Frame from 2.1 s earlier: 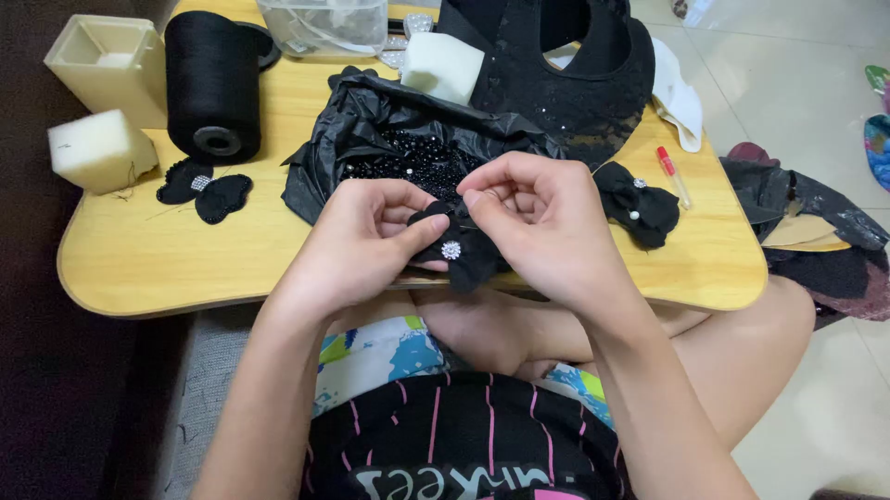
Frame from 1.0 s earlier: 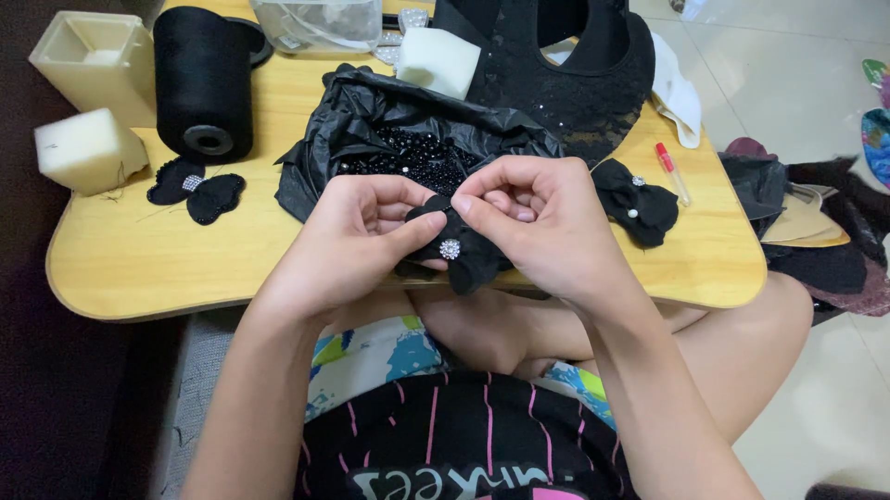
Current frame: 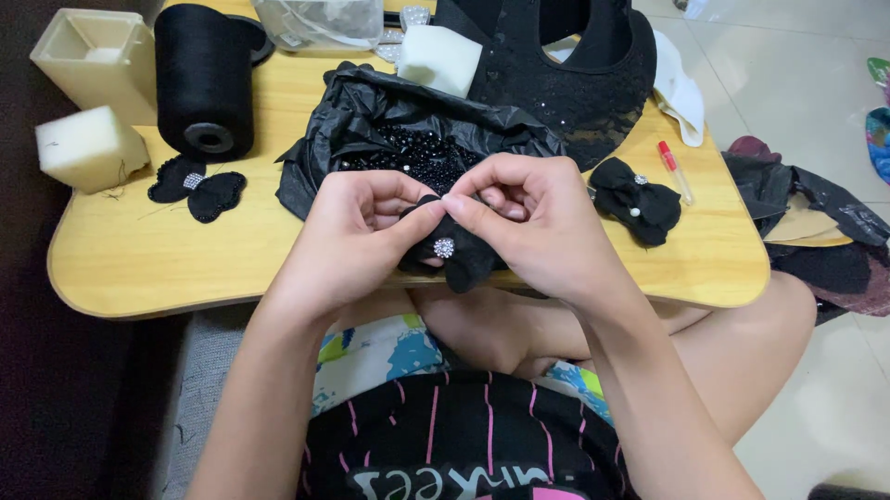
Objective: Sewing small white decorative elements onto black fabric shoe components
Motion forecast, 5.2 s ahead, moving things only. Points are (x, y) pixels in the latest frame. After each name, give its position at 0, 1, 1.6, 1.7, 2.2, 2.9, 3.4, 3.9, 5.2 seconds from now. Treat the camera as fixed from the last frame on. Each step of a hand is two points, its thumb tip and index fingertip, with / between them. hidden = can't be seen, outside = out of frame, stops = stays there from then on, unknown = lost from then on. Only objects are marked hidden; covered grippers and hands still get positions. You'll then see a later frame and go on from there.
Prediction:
black fabric bow with rhinestone center: (449, 247) (183, 207) (263, 216) (352, 224) (373, 239) (287, 225) (310, 238) (384, 246) (405, 244)
threaded sewing needle: (452, 184) (454, 153) hidden hidden hidden hidden hidden hidden hidden
left hand: (437, 216)/(445, 219) (152, 173)/(162, 180) (247, 181)/(261, 179) (337, 186)/(350, 187) (370, 205)/(381, 205) (272, 195)/(282, 190) (299, 208)/(309, 207) (383, 216)/(397, 217) (400, 211)/(408, 220)
right hand: (455, 210)/(450, 211) (467, 154)/(467, 163) (435, 162)/(433, 138) (382, 172)/(371, 144) (383, 194)/(383, 219) (487, 119)/(487, 143) (585, 78)/(557, 108) (401, 214)/(401, 226) (421, 187)/(434, 234)

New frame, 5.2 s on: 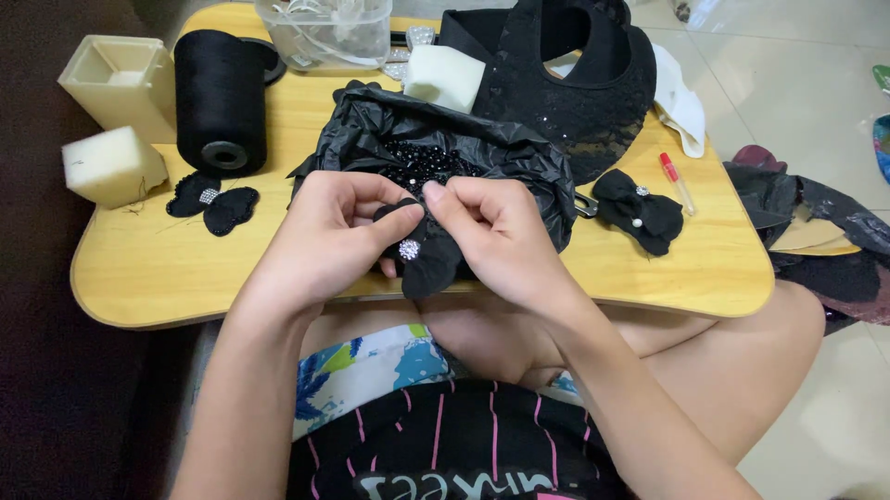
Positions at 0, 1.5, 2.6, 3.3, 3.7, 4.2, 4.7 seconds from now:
black fabric bow with rhinestone center: (417, 250) (432, 243) (440, 241) (414, 236) (399, 207) (354, 190) (353, 188)
threaded sewing needle: hidden hidden hidden (460, 157) (416, 171) (396, 165) (396, 160)
left hand: (413, 218)/(421, 227) (425, 225)/(435, 210) (431, 205)/(440, 201) (410, 199)/(415, 187) (390, 172)/(391, 162) (378, 166)/(375, 156) (380, 163)/(376, 156)
right hand: (433, 195)/(446, 240) (450, 195)/(470, 216) (458, 191)/(477, 214) (496, 158)/(474, 156) (454, 155)/(425, 174) (407, 189)/(406, 206) (406, 183)/(407, 199)

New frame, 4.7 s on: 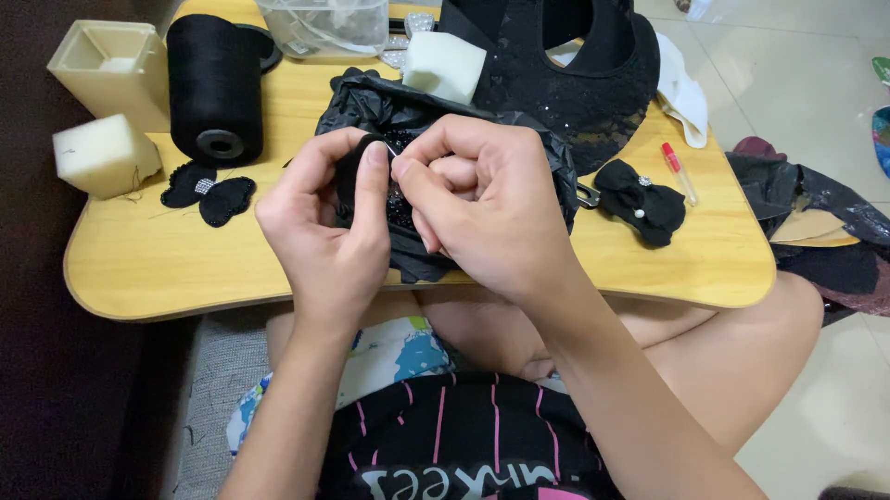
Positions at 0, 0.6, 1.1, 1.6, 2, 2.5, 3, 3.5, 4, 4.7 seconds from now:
black fabric bow with rhinestone center: (348, 181) (350, 184) (357, 186) (379, 200) (449, 199) (450, 196) (455, 208) (435, 207) (411, 199) (428, 197)
threaded sewing needle: (392, 151) (394, 152) (395, 151) (408, 151) (473, 195) hidden hidden hidden hidden hidden
left hand: (375, 155)/(372, 147) (378, 156)/(374, 146) (385, 166)/(381, 152) (402, 176)/(403, 157) (445, 198)/(452, 176) (445, 198)/(455, 176) (446, 201)/(457, 171) (454, 197)/(458, 181) (430, 187)/(433, 168) (439, 191)/(442, 173)
right hand: (403, 176)/(405, 192) (406, 174)/(404, 194) (403, 163)/(404, 186) (414, 135)/(430, 148) (462, 139)/(449, 139) (502, 106)/(454, 111) (458, 161)/(444, 166) (608, 70)/(594, 83) (446, 210)/(456, 185) (466, 197)/(468, 175)

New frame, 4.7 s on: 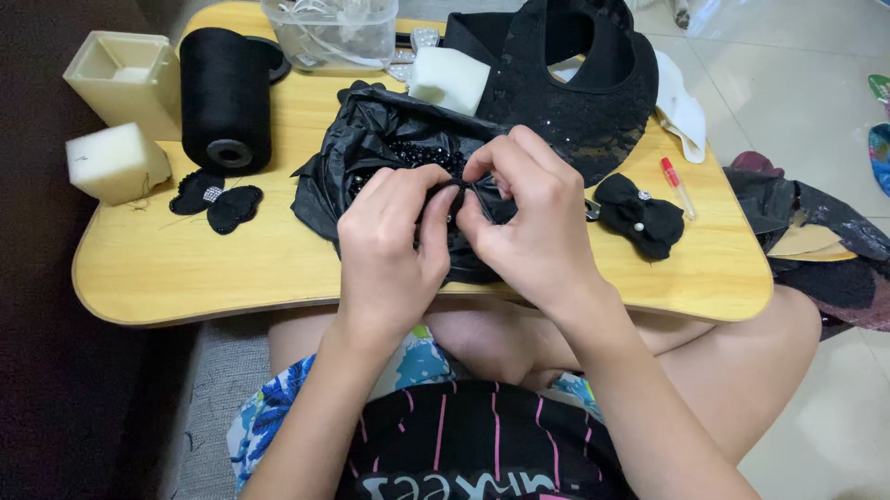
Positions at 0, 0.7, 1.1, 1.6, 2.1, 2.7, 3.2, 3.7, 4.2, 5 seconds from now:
black fabric bow with rhinestone center: (434, 203) (386, 219) (361, 210) (347, 212) (365, 225) (387, 213) (402, 217) (398, 195) (394, 186) (420, 194)
left hand: (445, 197)/(448, 179) (371, 178)/(383, 187) (345, 170)/(370, 169) (344, 170)/(364, 170) (365, 179)/(382, 182) (380, 196)/(392, 191) (418, 222)/(419, 225) (421, 194)/(409, 207) (418, 180)/(420, 193) (445, 192)/(452, 197)
right hand: (471, 203)/(473, 182) (542, 178)/(559, 133) (607, 111)/(576, 119) (662, 98)/(621, 84) (691, 95)/(650, 84) (688, 96)/(647, 90) (710, 95)/(667, 89) (652, 119)/(615, 120) (627, 127)/(590, 133) (517, 160)/(505, 161)

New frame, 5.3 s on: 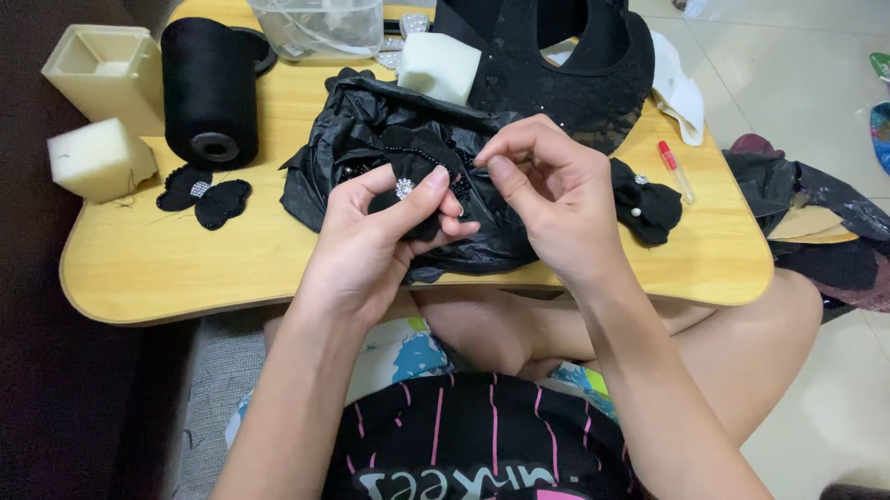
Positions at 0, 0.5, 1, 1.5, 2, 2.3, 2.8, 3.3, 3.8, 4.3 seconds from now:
black fabric bow with rhinestone center: (410, 185) (420, 187) (425, 188) (424, 187) (422, 188) (422, 187) (427, 185) (428, 185) stops
threaded sewing needle: (470, 169) (470, 182) (473, 185) (470, 185) (469, 186) (469, 186) (468, 185) (469, 186) stops
left hand: (434, 181)/(444, 189) (445, 186)/(453, 195) (449, 187)/(452, 199) (448, 185)/(453, 196) (445, 187)/(433, 203) (442, 185)/(419, 208) (443, 184)/(453, 197) stops
right hand: (489, 166)/(483, 166) (484, 175)/(478, 170) (482, 179)/(481, 175) stops

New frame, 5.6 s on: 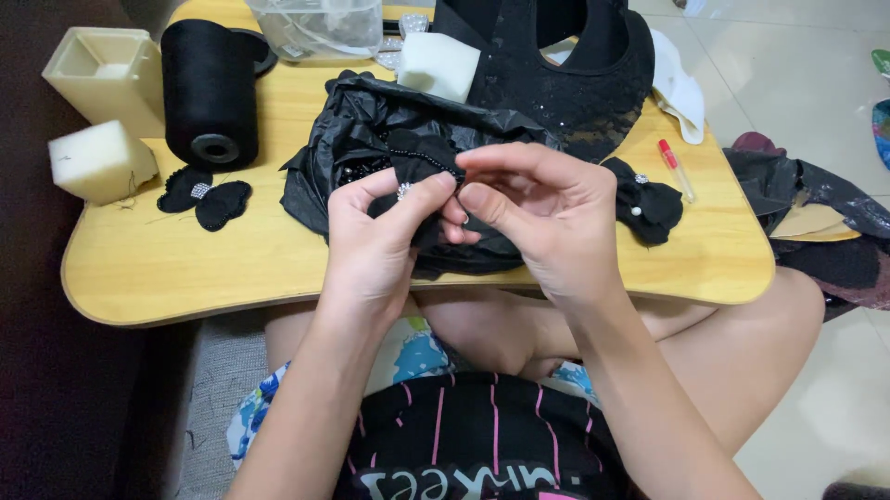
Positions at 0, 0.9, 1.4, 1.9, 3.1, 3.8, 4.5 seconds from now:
black fabric bow with rhinestone center: (414, 186) (348, 181) (358, 181) (391, 188) (417, 201) (421, 208) (423, 220)
threaded sewing needle: (460, 183) hidden hidden (471, 167) (459, 195) (464, 205) hidden
left hand: (443, 183)/(452, 193) (361, 176)/(350, 182) (362, 162)/(390, 150) (410, 188)/(423, 189) (432, 203)/(445, 208) (437, 210)/(451, 220) (433, 196)/(446, 195)
right hand: (466, 197)/(464, 159) (654, 112)/(636, 112) (600, 124)/(579, 141) (488, 168)/(482, 162) (480, 177)/(475, 179) (477, 196)/(469, 192) (447, 213)/(454, 202)

